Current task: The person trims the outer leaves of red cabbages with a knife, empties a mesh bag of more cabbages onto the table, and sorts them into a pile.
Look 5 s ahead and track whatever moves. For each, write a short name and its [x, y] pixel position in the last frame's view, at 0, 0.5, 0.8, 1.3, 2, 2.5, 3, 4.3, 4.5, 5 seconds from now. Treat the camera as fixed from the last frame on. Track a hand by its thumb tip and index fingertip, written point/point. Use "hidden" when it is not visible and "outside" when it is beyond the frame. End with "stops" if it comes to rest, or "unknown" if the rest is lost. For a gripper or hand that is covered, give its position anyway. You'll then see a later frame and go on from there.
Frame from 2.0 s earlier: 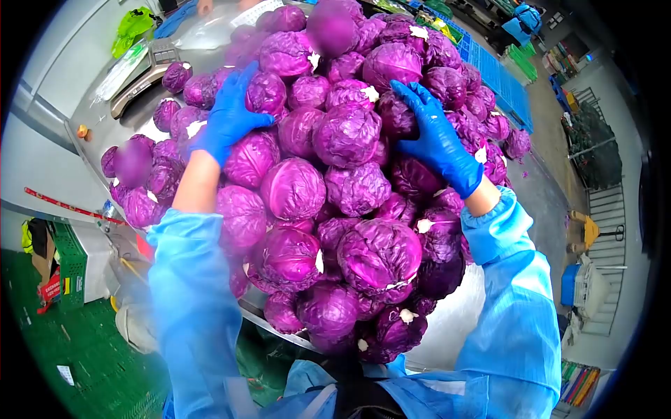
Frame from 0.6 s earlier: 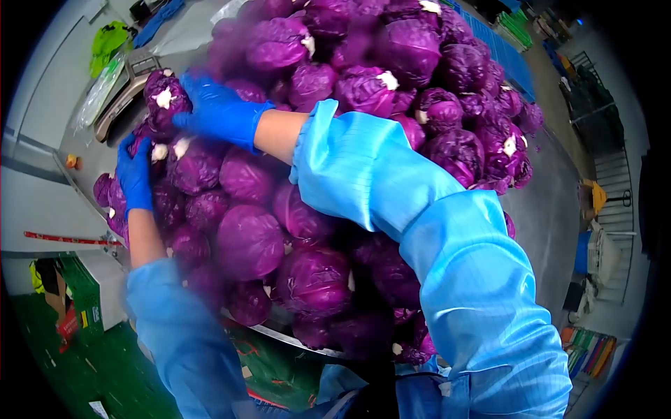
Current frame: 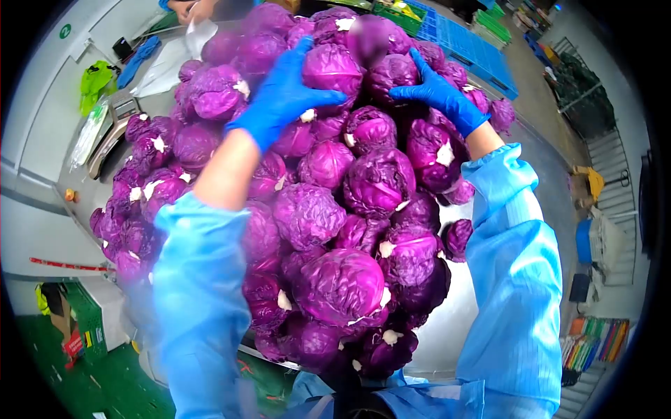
smooth red cabbage: [331, 71] [298, 57] [149, 107] [91, 198] [117, 188] hidden hidden hidden hidden hidden
dark red cabbage: [394, 79] [366, 70] [208, 94] hidden hidden hidden hidden hidden hidden hidden
large wrinkled red cabbage: [342, 288] [342, 288] [342, 288] [342, 288] [342, 288] [349, 288] [175, 286] [168, 280] stops
red cabbage with white stem: [409, 255] [409, 255] [409, 255] [409, 255] [409, 255] [404, 255] [281, 239] [146, 237] stops
veined red cabbage: [264, 301] [264, 301] [264, 301] [264, 301] [264, 301] [264, 301] [264, 301] [264, 301] [267, 303] [87, 258]
left hand: [341, 97]/[308, 36] [314, 70]/[273, 26] [143, 114]/[118, 96] [88, 191]/[73, 195] [106, 176]/[96, 169] [330, 322]/[351, 274] [201, 330]/[132, 295] [269, 332]/[265, 287] [268, 338]/[258, 282] [77, 266]/[73, 259]
right hand: [392, 96]/[414, 53] [364, 65]/[382, 49] [203, 95]/[215, 54] [162, 125]/[159, 93] [334, 225]/[318, 161] [394, 284]/[386, 231] [275, 287]/[241, 207] [397, 212]/[379, 148] [398, 212]/[348, 150] [383, 219]/[340, 159]

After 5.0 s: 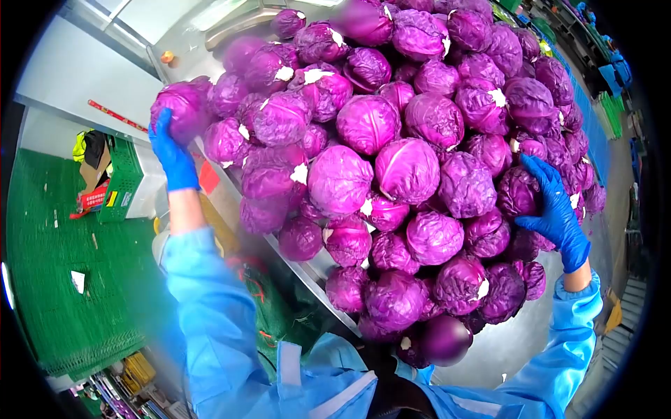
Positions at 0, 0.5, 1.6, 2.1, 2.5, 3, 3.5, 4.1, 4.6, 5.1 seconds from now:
veined red cabbage: [180, 110] [202, 94] [271, 59] [271, 62] [275, 61] [284, 59] [284, 59] hidden hidden hidden
dark wrinkled red cabbage: [521, 192] [519, 189] [330, 92] [329, 92] [329, 92] hidden hidden hidden hidden hidden
red cabbage with white stem: [562, 205] [562, 205] [562, 205] [562, 196] [560, 174] [389, 56] [377, 16] [369, 10] hidden hidden
left hand: [167, 110]/[163, 103] [203, 80]/[202, 86] [268, 54]/[254, 32] [276, 67]/[243, 43] [295, 65]/[250, 27] [393, 78]/[398, 25] [377, 38]/[396, 5] [366, 24]/outside [350, 6]/outside [336, 33]/[339, 18]
right hand: [522, 224]/[525, 159] [520, 217]/[515, 157] [331, 127]/[345, 80] [548, 209]/[582, 180] [565, 192]/[574, 174] [396, 25]/[380, 26] [388, 22]/[378, 29] [556, 136]/[545, 112] [587, 226]/[584, 209] [548, 312]/[552, 300]

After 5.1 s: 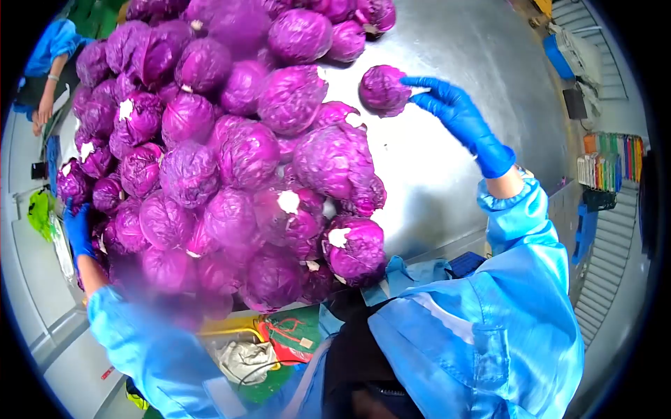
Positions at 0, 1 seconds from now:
left hand: [85, 205]/[76, 193] [476, 260]/[475, 236]
right hand: [413, 100]/[404, 85] [497, 184]/[495, 183]

